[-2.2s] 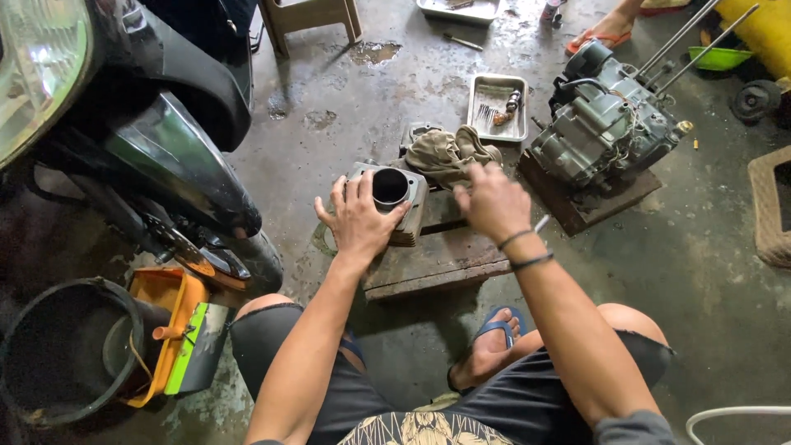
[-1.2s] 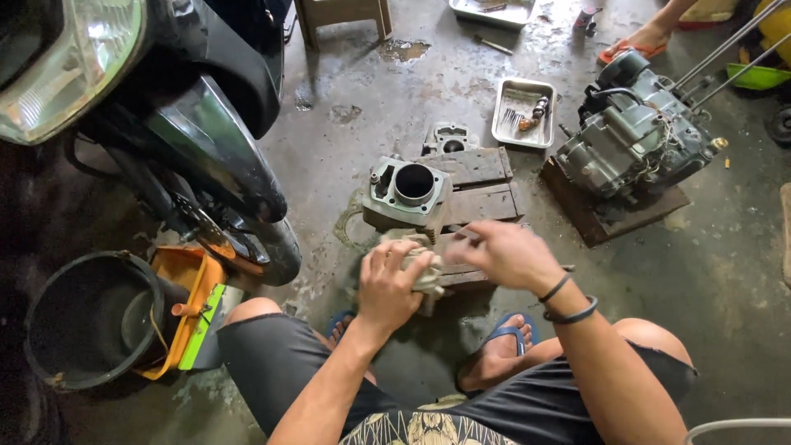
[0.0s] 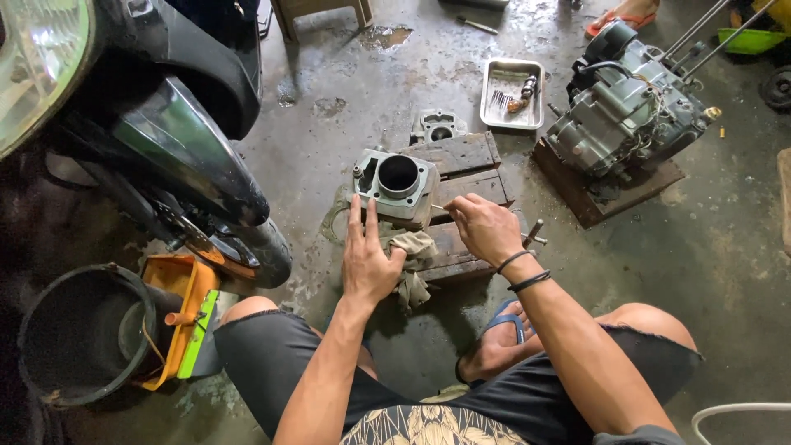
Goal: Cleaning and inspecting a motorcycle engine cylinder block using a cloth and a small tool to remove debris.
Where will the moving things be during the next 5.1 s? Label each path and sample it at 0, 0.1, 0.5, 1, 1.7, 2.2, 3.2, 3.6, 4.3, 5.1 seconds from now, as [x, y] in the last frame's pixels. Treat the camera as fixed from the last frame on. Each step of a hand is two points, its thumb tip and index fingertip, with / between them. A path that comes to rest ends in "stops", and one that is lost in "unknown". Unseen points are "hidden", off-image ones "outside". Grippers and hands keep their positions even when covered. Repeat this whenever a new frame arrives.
metal T-handle tool: [489, 224] [490, 228] [484, 231] [485, 232] [486, 228] [489, 223] [490, 223] [488, 220] [471, 204] [473, 211]
right hand: [455, 215]/[453, 214] [454, 217]/[450, 219] [448, 227]/[446, 227] [448, 223]/[447, 224] [451, 217]/[449, 220] [456, 213]/[452, 214] [454, 214]/[444, 206] [452, 211]/[443, 206] [435, 168]/[438, 168] [428, 183]/[434, 172]

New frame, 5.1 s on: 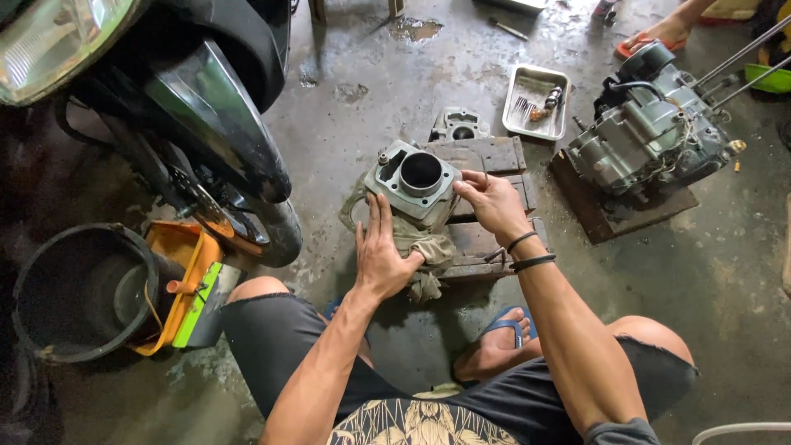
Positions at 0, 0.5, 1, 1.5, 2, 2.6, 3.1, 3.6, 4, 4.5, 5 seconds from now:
grey metal engine cylinder block: [414, 182] [417, 188] [426, 184] [439, 184] [436, 180] [431, 175] [433, 174] [433, 174] [438, 175] [434, 179] [430, 184]
dirty beige cloth rag: [425, 257] [425, 257] [425, 257] [425, 257] [425, 257] [425, 257] [436, 267] [465, 267] stops
metal T-handle tool: [493, 220] [491, 218] [499, 221] [509, 214] [504, 222] [529, 217] [519, 246] [515, 239] [513, 243] [514, 238] [523, 216]
left hand: [417, 257]/[383, 193] [391, 216]/[355, 198] [416, 223]/[373, 181] [425, 219]/[389, 178] [430, 216]/[392, 175] [423, 232]/[394, 185] [428, 236]/[417, 225] [429, 230]/[410, 184] [439, 196]/[405, 121] [447, 195]/[421, 153] [435, 227]/[413, 180]
right hand: [452, 187]/[457, 176] [455, 192]/[460, 180] [465, 192]/[465, 174] [480, 188]/[481, 172] [474, 186]/[477, 171] [480, 182]/[494, 190] [490, 228]/[487, 220] [486, 220]/[479, 211] [485, 224]/[476, 214] [483, 222]/[475, 214] [489, 211]/[485, 212]

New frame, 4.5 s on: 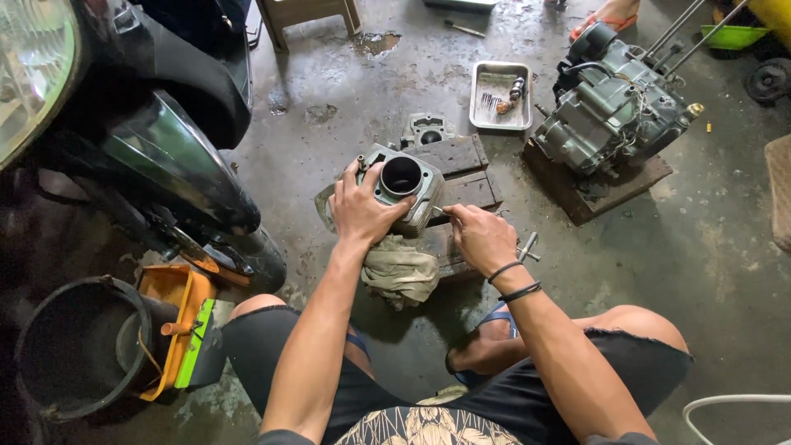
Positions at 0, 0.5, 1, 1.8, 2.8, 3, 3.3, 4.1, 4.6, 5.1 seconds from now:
metal T-handle tool: [487, 232] [493, 209] [493, 208] [494, 212] [491, 212] [494, 215] [488, 212] [489, 218] [489, 220] [487, 227]
left hand: [415, 201]/[384, 164] [406, 233]/[378, 191] [413, 248]/[390, 206] stops
right hand: [454, 221]/[447, 214] [459, 209]/[456, 211] [459, 207]/[458, 211] [459, 208]/[459, 213] [456, 210]/[455, 210] [459, 211]/[460, 211] [455, 211]/[455, 212] [451, 218]/[450, 220] [451, 225]/[450, 228] [451, 228]/[450, 230]

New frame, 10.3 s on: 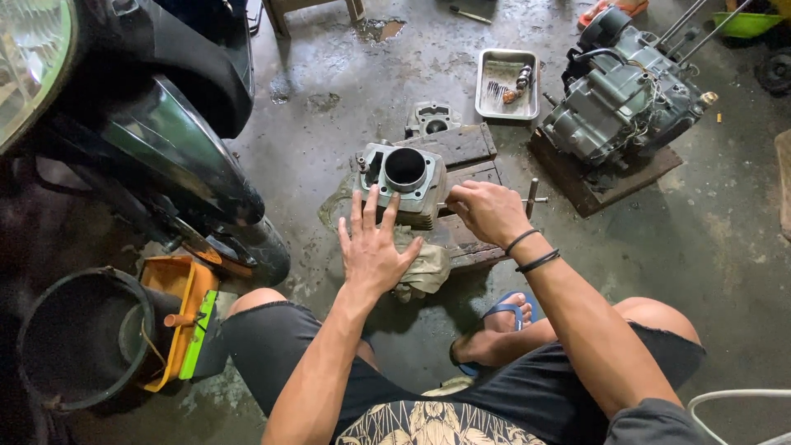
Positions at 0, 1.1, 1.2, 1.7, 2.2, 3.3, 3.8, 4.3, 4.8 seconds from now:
right hand: [454, 207]/[455, 206] [461, 207]/[457, 207] [453, 216]/[453, 216] [448, 209]/[447, 209] [455, 203]/[454, 201] [464, 199]/[464, 199] stops

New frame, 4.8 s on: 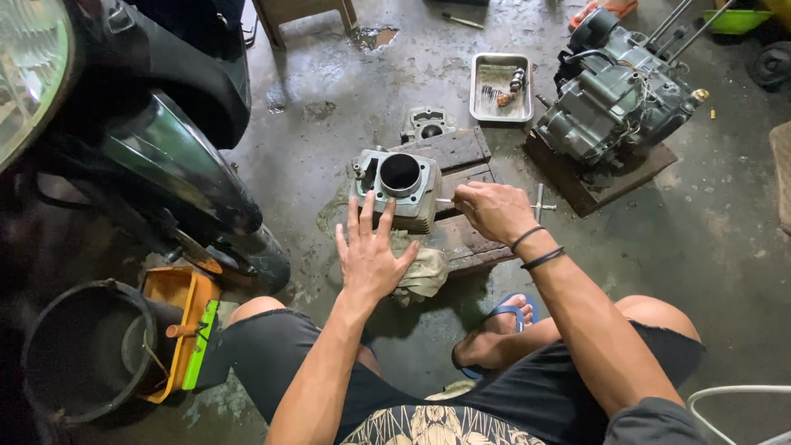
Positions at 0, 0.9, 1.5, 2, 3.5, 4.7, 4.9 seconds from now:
right hand: [461, 203]/[461, 203] [465, 202]/[463, 201] [461, 201]/[466, 204] [459, 202]/[465, 205] [453, 215]/[458, 221] stops

